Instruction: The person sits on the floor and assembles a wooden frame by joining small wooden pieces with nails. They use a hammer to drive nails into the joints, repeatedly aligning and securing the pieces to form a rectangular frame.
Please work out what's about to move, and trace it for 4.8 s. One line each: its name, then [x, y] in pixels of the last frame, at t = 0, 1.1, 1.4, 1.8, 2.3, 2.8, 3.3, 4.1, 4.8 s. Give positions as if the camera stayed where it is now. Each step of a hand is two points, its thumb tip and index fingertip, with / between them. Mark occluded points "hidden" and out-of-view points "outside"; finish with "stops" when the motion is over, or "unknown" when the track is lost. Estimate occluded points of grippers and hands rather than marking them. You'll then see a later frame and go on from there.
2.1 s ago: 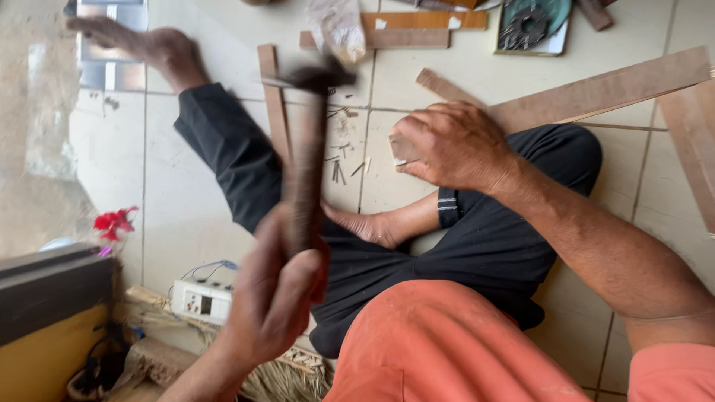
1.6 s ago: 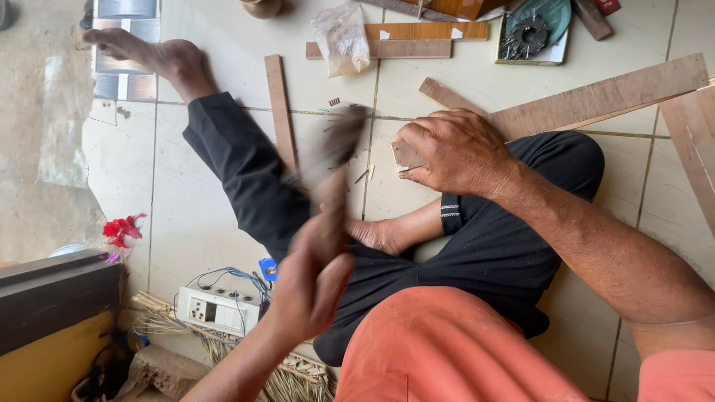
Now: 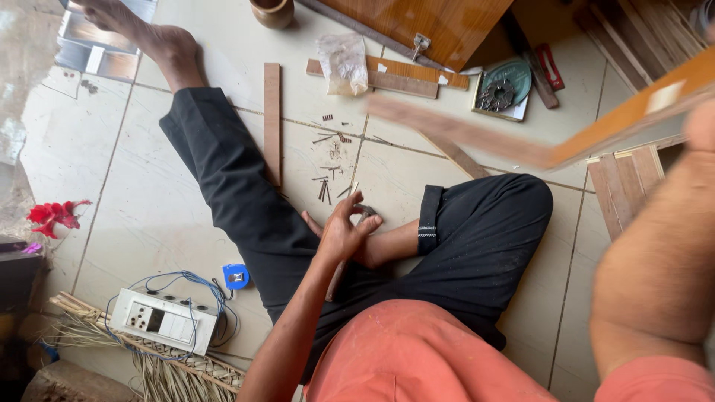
three-sided wooden frame: [626, 117] [401, 159] [407, 170] [445, 167] [452, 169] [434, 173] stops
long plywood strip: [458, 155] [447, 148] [469, 141] [594, 126] [658, 132] [545, 133] [552, 138] [473, 142] [487, 142]
left hand: [377, 221]/[357, 194] [308, 174]/[295, 155] [327, 178]/[313, 164] [372, 178]/[361, 166] [379, 189]/[365, 157] [359, 187]/[347, 147] [390, 204]/[368, 156] [382, 166]/[370, 128] [387, 166]/[374, 130]
right hand: [671, 59]/[677, 27] [439, 170]/[441, 148] [468, 115]/[482, 116] [576, 131]/[606, 92] [637, 156]/[695, 107] [546, 156]/[562, 93] [583, 120]/[565, 117] [500, 129]/[492, 120] [482, 162]/[463, 163]

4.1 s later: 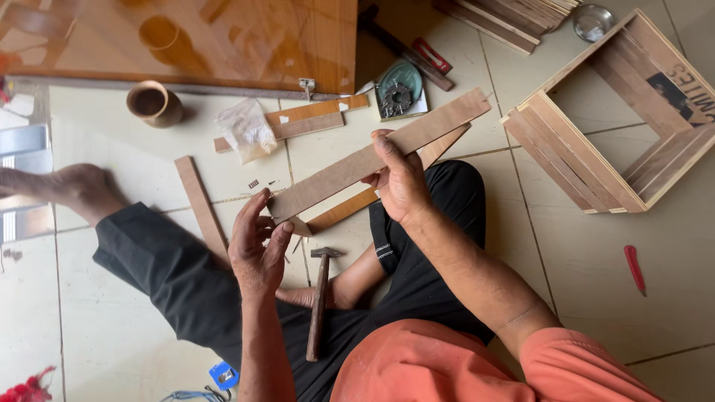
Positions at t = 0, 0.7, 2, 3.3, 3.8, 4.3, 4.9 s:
three-sided wooden frame: [352, 205] [352, 205] [314, 217] stops
long plywood strip: [380, 156] [381, 156] [346, 170] [338, 172] [342, 170] [350, 166] [350, 166]
left hand: [294, 222]/[267, 194] [301, 219]/[273, 193] [306, 222]/[281, 195] [310, 219]/[284, 191] [311, 222]/[284, 192] [290, 195]/[305, 181] [298, 195]/[309, 185]
right hand: [386, 142]/[379, 136] [383, 180]/[371, 184] [310, 216]/[286, 184] [312, 212]/[288, 182] [314, 207]/[293, 179] [319, 209]/[296, 182] [319, 210]/[292, 186]

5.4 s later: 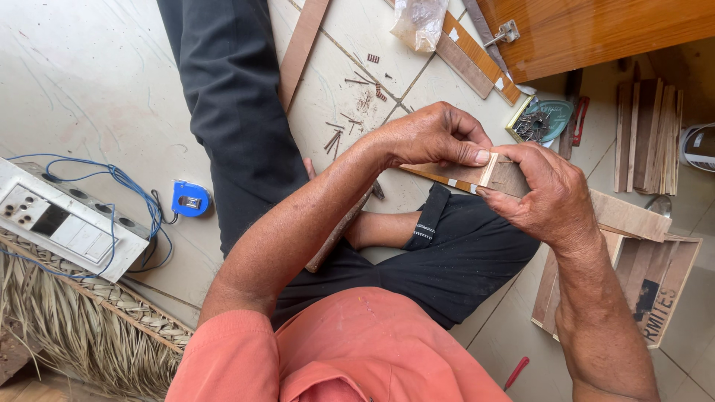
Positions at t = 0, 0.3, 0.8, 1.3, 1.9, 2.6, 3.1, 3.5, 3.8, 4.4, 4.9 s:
hammer with wooden handle: [341, 229] [341, 229] [353, 215] [380, 263] [410, 264] [364, 247] outside [395, 262] [410, 289] [481, 190] [511, 183]
three-sided wooden frame: [463, 184] [463, 186] [512, 207] [551, 228] [552, 230] [550, 226] [545, 225] [545, 226] [541, 227] [464, 198] [465, 198]
long plywood strip: [590, 208] [589, 207] [592, 215] [577, 215] [573, 213] [570, 212] [568, 208] [569, 210] [565, 210] [587, 212] [593, 213]
left hand: [484, 161]/[485, 156] [476, 140]/[478, 140] [366, 203]/[365, 192] [381, 269]/[382, 231] [430, 318]/[406, 283] [368, 317]/[380, 301] [423, 399]/[428, 384] [427, 364]/[426, 340] [461, 353]/[442, 290] [438, 227]/[439, 179] [459, 221]/[463, 166]
right hand: [482, 192]/[498, 150] [478, 193]/[496, 153] [461, 196]/[485, 159] [446, 205]/[475, 160] [449, 199]/[482, 169] [449, 198]/[480, 169] [446, 201]/[477, 165] [447, 196]/[477, 169] [445, 196]/[474, 168] [465, 193]/[490, 159] [459, 191]/[494, 162]

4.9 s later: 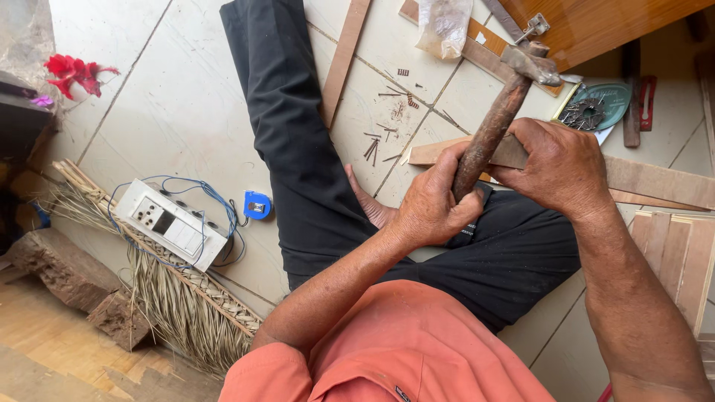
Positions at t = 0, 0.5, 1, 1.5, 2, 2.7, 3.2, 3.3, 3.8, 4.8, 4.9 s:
hammer with wooden handle: [488, 136] [484, 133] [479, 129] [459, 222] [553, 233] [431, 162] [575, 197] [528, 215] [542, 164] [685, 194] [555, 183]
three-sided wooden frame: [486, 175] [487, 175] [482, 175] [596, 201] [588, 198] [591, 197] [595, 200] [598, 201] [598, 199] [608, 197] [607, 196]
long plywood strip: [620, 174] [624, 177] [626, 181] [632, 189] [613, 183] [620, 179] [626, 180] [629, 182] [629, 179] [639, 180] [636, 180]
left hand: [474, 193]/[471, 141] [470, 192]/[466, 139] [463, 194]/[461, 145] [431, 254]/[429, 221] [537, 297]/[517, 225] [413, 247]/[417, 222] [527, 257]/[496, 223] [482, 232]/[461, 227] [468, 211]/[456, 197] [587, 241]/[558, 205] [513, 216]/[486, 210]
right hand: [479, 170]/[510, 138] [480, 174]/[501, 134] [481, 177]/[500, 138] [465, 184]/[495, 152] [462, 182]/[487, 142] [465, 180]/[491, 145] [469, 180]/[492, 147] [469, 179]/[493, 147] [468, 178]/[490, 142] [480, 172]/[525, 80] [480, 174]/[524, 83]

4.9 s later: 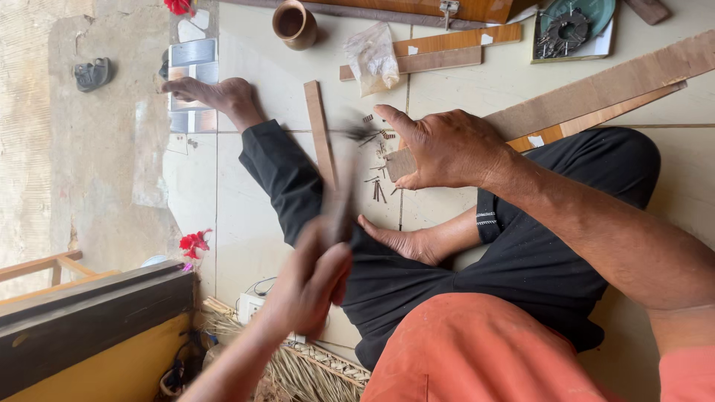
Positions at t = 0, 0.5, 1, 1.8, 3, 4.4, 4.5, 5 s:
hammer with wooden handle: [337, 218] [357, 231] [337, 218] [415, 234] [418, 224] stops
three-sided wooden frame: [536, 138] [537, 141] [529, 145] [421, 175] [475, 120] [460, 174] [456, 172] [448, 161]
long plywood strip: [553, 107] [555, 106] [551, 106] [486, 122] outside [534, 129] [528, 130] [516, 113]
left hand: [354, 245]/[362, 240] [343, 262]/[348, 249] [337, 261]/[345, 231] [413, 223]/[399, 200] [471, 163]/[445, 113] [467, 160]/[451, 122] [465, 157]/[448, 119] [457, 154]/[438, 117]
right hand: [403, 189]/[383, 105] [403, 185]/[383, 104] [404, 191]/[386, 113] [455, 170]/[424, 107] [694, 118]/[623, 37] [437, 173]/[418, 130] [434, 169]/[420, 127] [445, 147]/[438, 113]

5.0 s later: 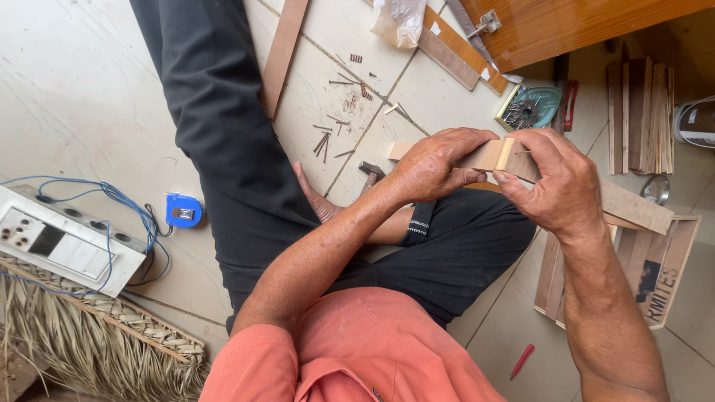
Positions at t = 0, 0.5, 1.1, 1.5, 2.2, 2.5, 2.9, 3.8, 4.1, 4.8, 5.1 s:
hammer with wooden handle: [362, 199] [362, 199] [362, 199] [362, 199] [362, 199] [362, 199] [362, 199] [353, 215] [347, 226] [479, 240] [457, 234]
three-sided wooden frame: [478, 182] [478, 171] [479, 171] [481, 169] [480, 168] [480, 169] [476, 171] [485, 176] [509, 188] [546, 206] [542, 205]
long plywood strip: [598, 192] [595, 188] [596, 193] [595, 191] [589, 187] [590, 189] [591, 192] [592, 198] [589, 202] [576, 199] [570, 198]
left hand: [484, 179]/[492, 136] [485, 181]/[493, 138] [486, 182]/[496, 138] [487, 183]/[497, 137] [487, 185]/[497, 137] [484, 189]/[500, 135] [487, 164]/[498, 145] [365, 209]/[362, 177] [364, 209]/[355, 179] [443, 272]/[442, 240] [432, 245]/[428, 222]
right hand: [494, 171]/[513, 138] [488, 180]/[512, 142] [487, 182]/[517, 147] [487, 180]/[518, 149] [492, 181]/[520, 149] [489, 181]/[519, 151] [482, 182]/[510, 150] [468, 184]/[495, 148] [460, 186]/[484, 150] [451, 182]/[477, 147] [447, 179]/[473, 145]

